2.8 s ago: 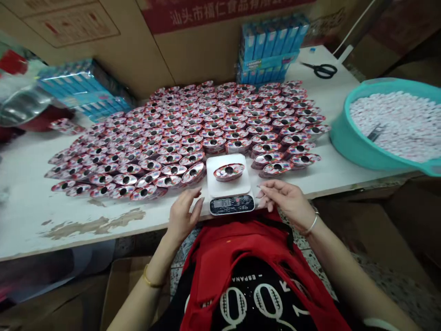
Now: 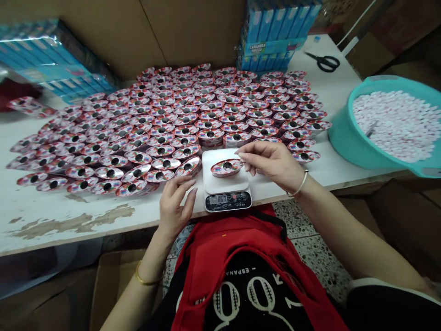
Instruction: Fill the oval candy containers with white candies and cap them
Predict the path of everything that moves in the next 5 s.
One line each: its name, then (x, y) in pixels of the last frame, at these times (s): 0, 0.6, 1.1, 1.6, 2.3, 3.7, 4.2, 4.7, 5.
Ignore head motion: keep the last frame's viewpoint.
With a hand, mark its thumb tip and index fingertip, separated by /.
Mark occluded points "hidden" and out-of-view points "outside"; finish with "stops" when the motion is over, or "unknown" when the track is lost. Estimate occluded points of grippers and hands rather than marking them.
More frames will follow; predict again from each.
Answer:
oval candy container: (31, 108) (31, 108) (31, 108) (31, 108) (31, 108) (31, 108) (18, 115) outside (204, 152)
pinch of white candies: (243, 162) (236, 161) (266, 192) (261, 192) (234, 180) hidden hidden hidden (270, 179)
left hand: (194, 191)/(197, 182) (195, 188)/(197, 181) (208, 174)/(212, 163) (232, 180)/(227, 155) (218, 176)/(218, 164) (23, 125)/(21, 119) (22, 113)/(17, 111) (15, 96)/outside (197, 159)/(199, 150)
right hand: (240, 156)/(237, 157) (232, 159)/(227, 152) (266, 189)/(263, 185) (264, 188)/(261, 187) (238, 172)/(232, 174) unknown

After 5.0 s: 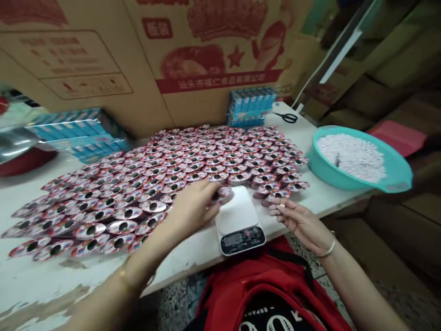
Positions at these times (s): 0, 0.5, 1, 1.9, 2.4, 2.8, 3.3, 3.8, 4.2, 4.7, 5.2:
oval candy container: (220, 194) (236, 204) stops
pinch of white candies: (281, 211) (285, 223) (262, 205) hidden hidden hidden hidden hidden hidden hidden hidden
pinch of white candies: hidden hidden hidden hidden hidden (363, 167) (309, 162) (236, 197) (244, 190) (244, 194) hidden
left hand: (220, 202)/(219, 193) (226, 218)/(226, 205) (196, 244)/(195, 238) (234, 229)/(231, 209) (221, 223)/(220, 210) (206, 243)/(204, 234) stops
right hand: (276, 206)/(271, 200) (286, 220)/(277, 217) (259, 204)/(255, 204) (326, 155)/(324, 150) (338, 170)/(345, 171) (355, 162)/(365, 168) (305, 161)/(306, 158) (235, 197)/(233, 201) (243, 189)/(242, 189) (242, 194)/(245, 195) (295, 169)/(294, 171)

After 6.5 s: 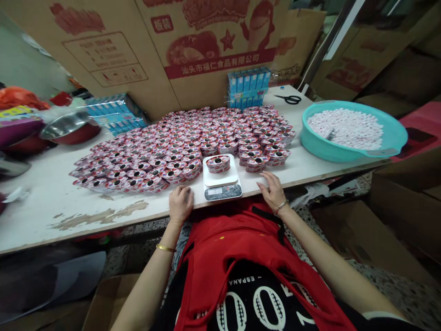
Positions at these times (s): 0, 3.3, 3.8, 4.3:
teal basin of white candies: (350, 131) (303, 89) (297, 82) (306, 87)
right hand: (260, 183)/(260, 173) (310, 101)/(314, 101) (305, 94)/(304, 97) (318, 101)/(329, 107)

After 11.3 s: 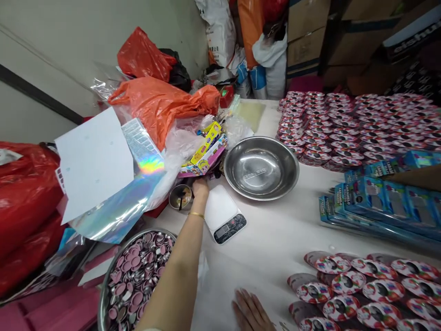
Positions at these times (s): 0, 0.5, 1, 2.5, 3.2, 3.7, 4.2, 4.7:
metal bowl of pink caps: (141, 283) (141, 283) (141, 283) outside outside stops
left hand: (209, 176)/(208, 178) (218, 202)/(223, 198) (209, 217)/(210, 216) outside outside unknown
right hand: (242, 319)/(233, 304) outside/(233, 306) outside/(235, 309) outside outside unknown

